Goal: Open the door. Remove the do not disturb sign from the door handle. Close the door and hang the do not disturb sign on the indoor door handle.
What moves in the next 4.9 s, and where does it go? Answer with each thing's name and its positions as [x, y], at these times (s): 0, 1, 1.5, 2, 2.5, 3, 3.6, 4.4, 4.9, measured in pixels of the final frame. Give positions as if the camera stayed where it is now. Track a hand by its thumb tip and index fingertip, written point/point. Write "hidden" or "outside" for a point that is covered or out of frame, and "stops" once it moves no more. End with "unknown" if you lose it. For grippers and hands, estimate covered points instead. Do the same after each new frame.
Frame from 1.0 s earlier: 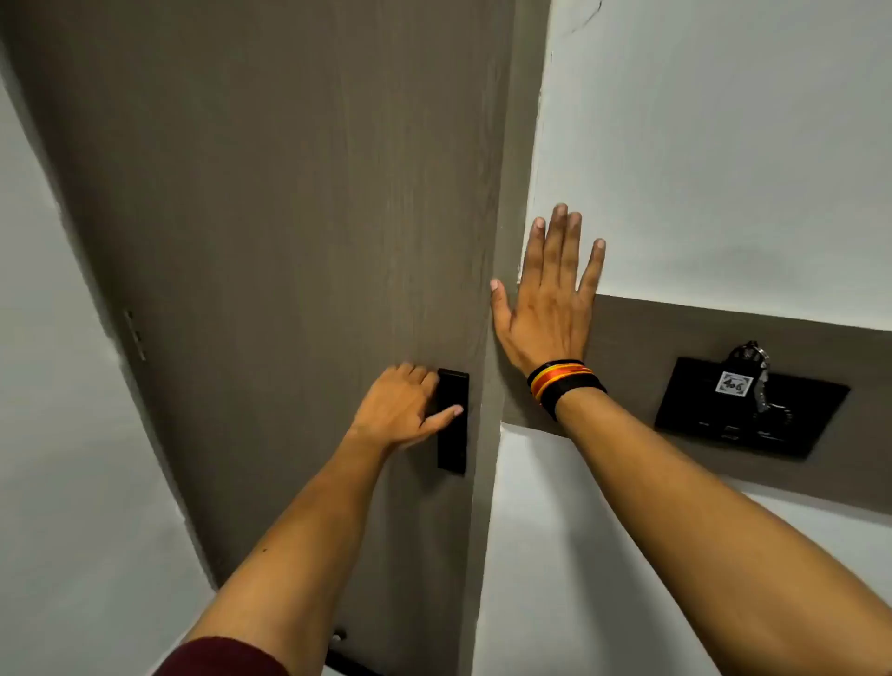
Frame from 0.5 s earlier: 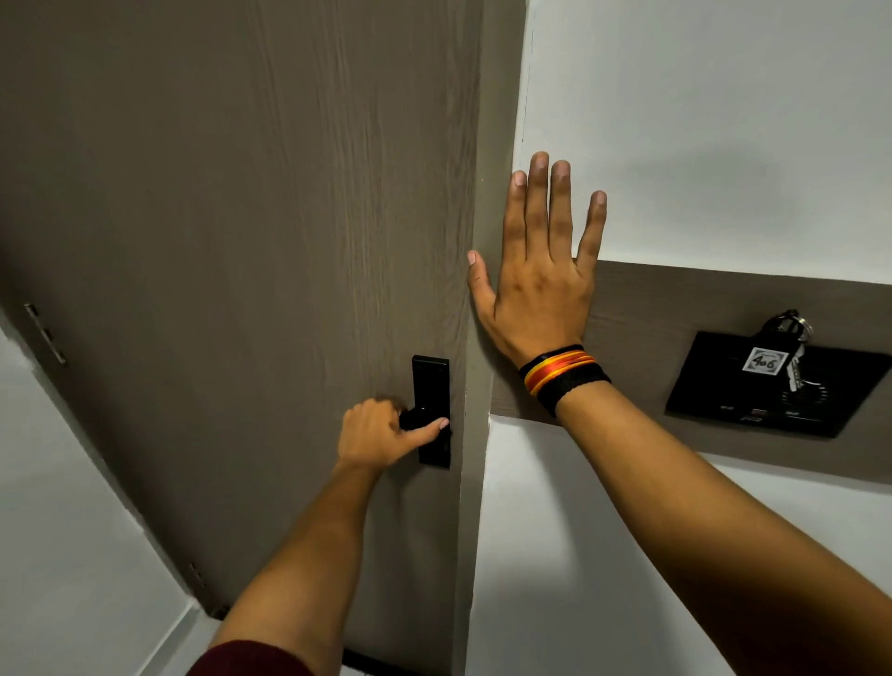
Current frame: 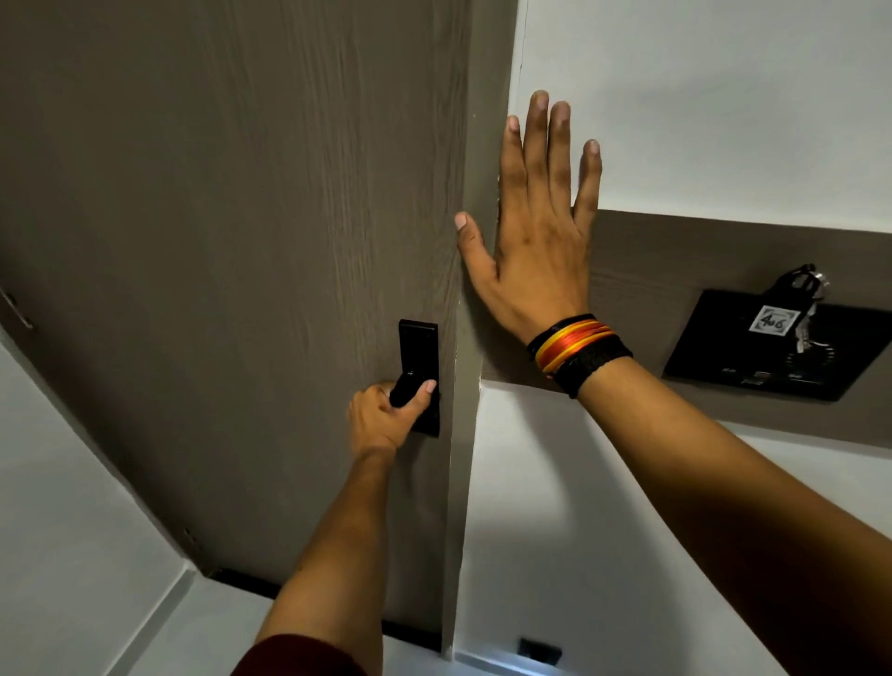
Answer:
brown wooden door with black lever handle: [272, 279] [155, 327] outside outside outside outside [90, 397] [247, 305] [250, 298]
white do not disturb sign: hidden [397, 561] outside outside outside [192, 573] [413, 496] [562, 487] [540, 469]
left hand: [434, 384]/[392, 416] [312, 543]/[260, 569] outside outside outside outside [235, 614]/[135, 640] [416, 390]/[377, 407] [427, 365]/[379, 383]
right hand: [470, 203]/[528, 115] [408, 517]/[390, 489] outside outside [80, 625]/[84, 615] [158, 493]/[189, 474] [400, 471]/[416, 449] [535, 422]/[566, 420] [498, 397]/[525, 393]

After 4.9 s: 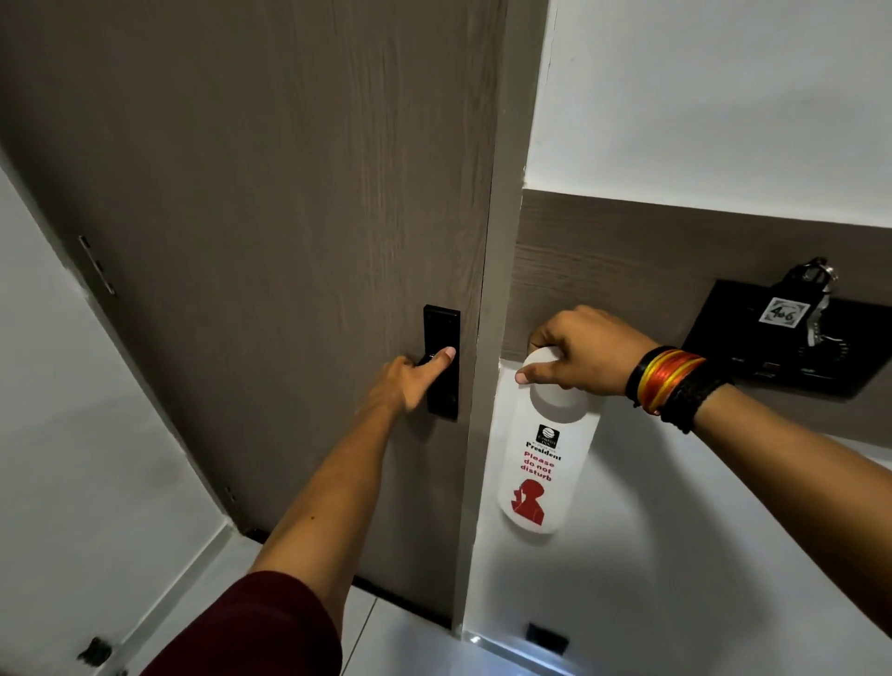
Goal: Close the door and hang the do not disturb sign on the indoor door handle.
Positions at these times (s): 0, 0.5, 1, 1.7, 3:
brown wooden door with black lever handle: [300, 272] [300, 263] [289, 249] [263, 268] hidden
white do not disturb sign: [548, 442] [548, 429] [538, 415] [537, 438] outside
left hand: [452, 343]/[408, 361] [459, 341]/[424, 371] [462, 352]/[408, 368] [493, 452]/[507, 455] outside
right hand: [513, 372]/[539, 372] [511, 361]/[539, 364] [507, 346]/[529, 346] [592, 365]/[592, 364] outside

